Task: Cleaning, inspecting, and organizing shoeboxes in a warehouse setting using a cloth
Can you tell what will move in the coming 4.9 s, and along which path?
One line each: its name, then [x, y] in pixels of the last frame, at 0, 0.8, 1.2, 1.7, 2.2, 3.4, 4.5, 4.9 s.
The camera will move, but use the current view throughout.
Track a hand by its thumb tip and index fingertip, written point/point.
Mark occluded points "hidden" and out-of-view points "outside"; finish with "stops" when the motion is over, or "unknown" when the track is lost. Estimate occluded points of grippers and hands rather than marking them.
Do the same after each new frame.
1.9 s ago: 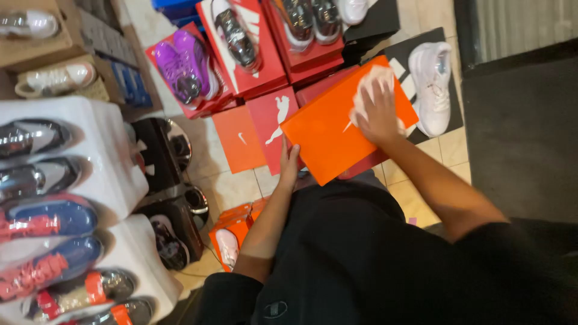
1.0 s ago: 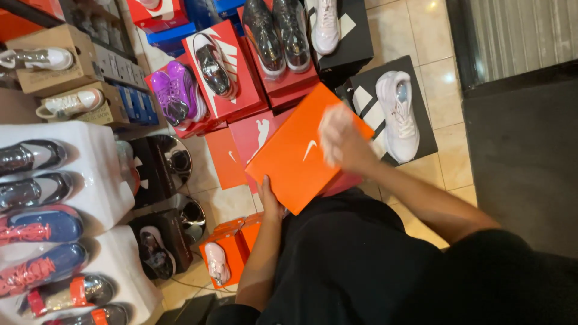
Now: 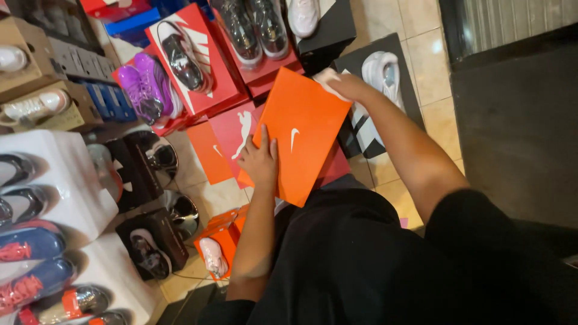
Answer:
orange Nike shoebox: [296, 137] [289, 122] [290, 115] [293, 120] [299, 147] [335, 133] [333, 135] [335, 131]
pale pink cloth: [329, 81] [332, 120] [344, 163] [367, 161] [288, 164] [386, 126] [372, 158] [401, 135]
left hand: [274, 140]/[265, 127] [277, 136]/[249, 125] [277, 137]/[251, 127] [279, 143]/[253, 129] [304, 185]/[301, 156] [358, 112]/[368, 100] [372, 166]/[384, 154] [398, 148]/[411, 133]
right hand: [324, 82]/[331, 77] [325, 116]/[329, 105] [356, 155]/[349, 151] [380, 160]/[386, 158] [317, 155]/[319, 136] [416, 160]/[418, 130] [417, 161]/[413, 127] [418, 157]/[414, 127]

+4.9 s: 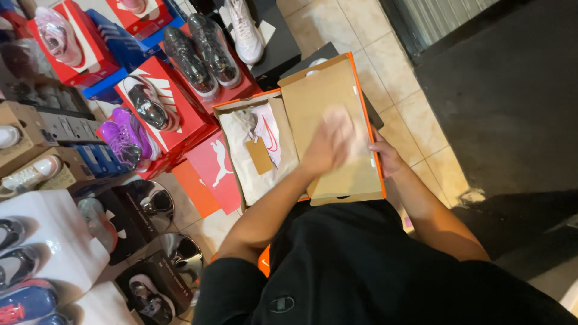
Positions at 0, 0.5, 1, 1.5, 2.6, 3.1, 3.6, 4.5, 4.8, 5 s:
orange Nike shoebox: [289, 143] [285, 145] [286, 145] [287, 144] [259, 155] [259, 210] [257, 284] [269, 267] stops
pale pink cloth: [344, 133] [340, 98] [347, 122] [317, 146] [273, 226] [281, 277] outside [292, 298] [288, 301] [294, 297]
left hand: [345, 145]/[351, 129] [347, 113]/[345, 102] [351, 132]/[351, 118] [320, 154]/[317, 141] [257, 195]/[266, 198] [248, 260]/[256, 256] [265, 315]/[273, 306] [277, 289]/[284, 289] [268, 300]/[278, 296] [275, 304]/[284, 288]
right hand: [368, 150]/[360, 124] [360, 150]/[351, 127] [366, 144]/[358, 124] [364, 149]/[359, 123] [264, 117]/[266, 96] [272, 161]/[259, 147] [253, 261]/[236, 245] [253, 256]/[248, 242] stops

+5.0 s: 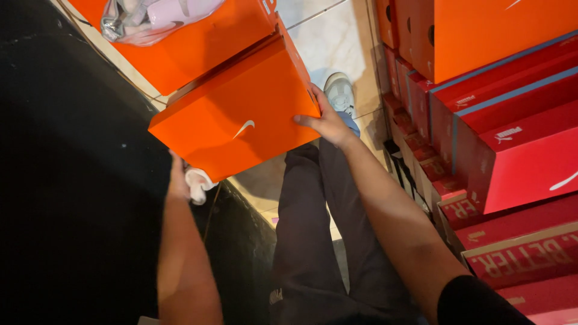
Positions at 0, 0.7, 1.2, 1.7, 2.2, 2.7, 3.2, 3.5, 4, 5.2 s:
orange Nike shoebox: [237, 117] [255, 121] [261, 117] stops
orange Nike shoebox: [497, 30] [497, 30] outside [481, 9] outside outside outside outside outside outside
pale pink cloth: [199, 184] [187, 180] [377, 84] [411, 66] [363, 70] outside outside outside outside outside
left hand: [170, 146]/[199, 144] [158, 164]/[160, 160] [374, 37]/[386, 23] [420, 8]/[400, 12] [382, 8]/outside outside/[450, 285] outside/[533, 315] outside outside outside
right hand: [286, 117]/[302, 80] [302, 121]/[321, 78] outside outside outside outside outside outside outside outside

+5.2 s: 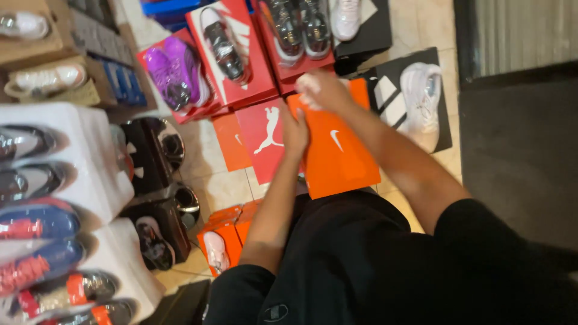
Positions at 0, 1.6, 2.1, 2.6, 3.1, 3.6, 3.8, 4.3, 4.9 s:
pale pink cloth: [312, 90] [361, 128] [376, 135] [374, 162] [350, 191] [310, 210] [350, 210] [277, 148] [308, 165]
left hand: [299, 110]/[283, 101] [304, 121]/[295, 111] [307, 122]/[297, 112] [317, 121]/[293, 110] [317, 119]/[294, 109] [310, 121]/[287, 110] [311, 123]/[287, 112] [292, 160]/[281, 148] [316, 150]/[301, 150]
right hand: [300, 92]/[302, 76] [343, 153]/[338, 126] [359, 152]/[355, 129] [363, 161]/[374, 152] [374, 194]/[361, 182] [315, 196]/[310, 194] [341, 201]/[344, 192] [347, 152]/[366, 126] [345, 156]/[378, 117]

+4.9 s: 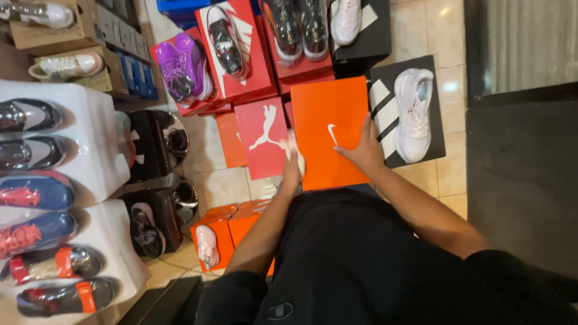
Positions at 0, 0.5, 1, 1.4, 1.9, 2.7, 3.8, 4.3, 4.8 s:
orange Nike shoebox: [331, 134] [329, 133] [328, 133] [327, 133] [325, 133] [354, 132] [349, 127] [348, 128] [353, 129]
pale pink cloth: [294, 153] [319, 131] [308, 164] [282, 125] [283, 166] [387, 86] [403, 83] [411, 84] [401, 95]
left hand: [300, 136]/[289, 139] [335, 138]/[337, 118] [329, 164]/[325, 148] [287, 123]/[279, 118] [288, 158]/[280, 150] [404, 95]/[398, 71] [423, 95]/[424, 69] [436, 98]/[441, 72] [417, 112]/[424, 91]
right hand: [334, 150]/[370, 114] [335, 145]/[365, 110] [334, 145]/[365, 111] [335, 145]/[366, 111] [330, 144]/[362, 110] [432, 169]/[429, 130] [432, 156]/[424, 122] stops

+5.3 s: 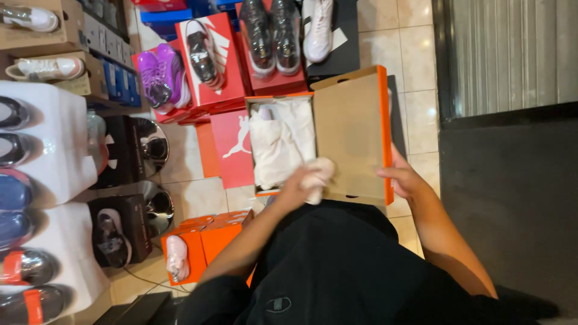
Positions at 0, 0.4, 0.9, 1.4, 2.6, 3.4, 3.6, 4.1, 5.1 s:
orange Nike shoebox: [309, 143] [277, 143] [284, 143] [279, 175] [227, 265] [225, 265] stops
pale pink cloth: [317, 178] [237, 212] [273, 209] [284, 239] [238, 302] [233, 300] [233, 299] [210, 217] [230, 189]
left hand: [310, 181]/[317, 173] [235, 192]/[228, 188] [259, 183]/[265, 189] [268, 218]/[252, 217] [216, 296]/[227, 292] [212, 295]/[225, 293] [214, 291]/[223, 292] [202, 213]/[204, 212] [217, 181]/[221, 183]
right hand: [377, 175]/[378, 136] [277, 177]/[281, 149] [289, 119]/[296, 91] [292, 145]/[293, 127] [216, 252]/[214, 232] [219, 248]/[215, 230] [219, 246]/[215, 229] [198, 164]/[193, 155] [199, 175]/[200, 159]

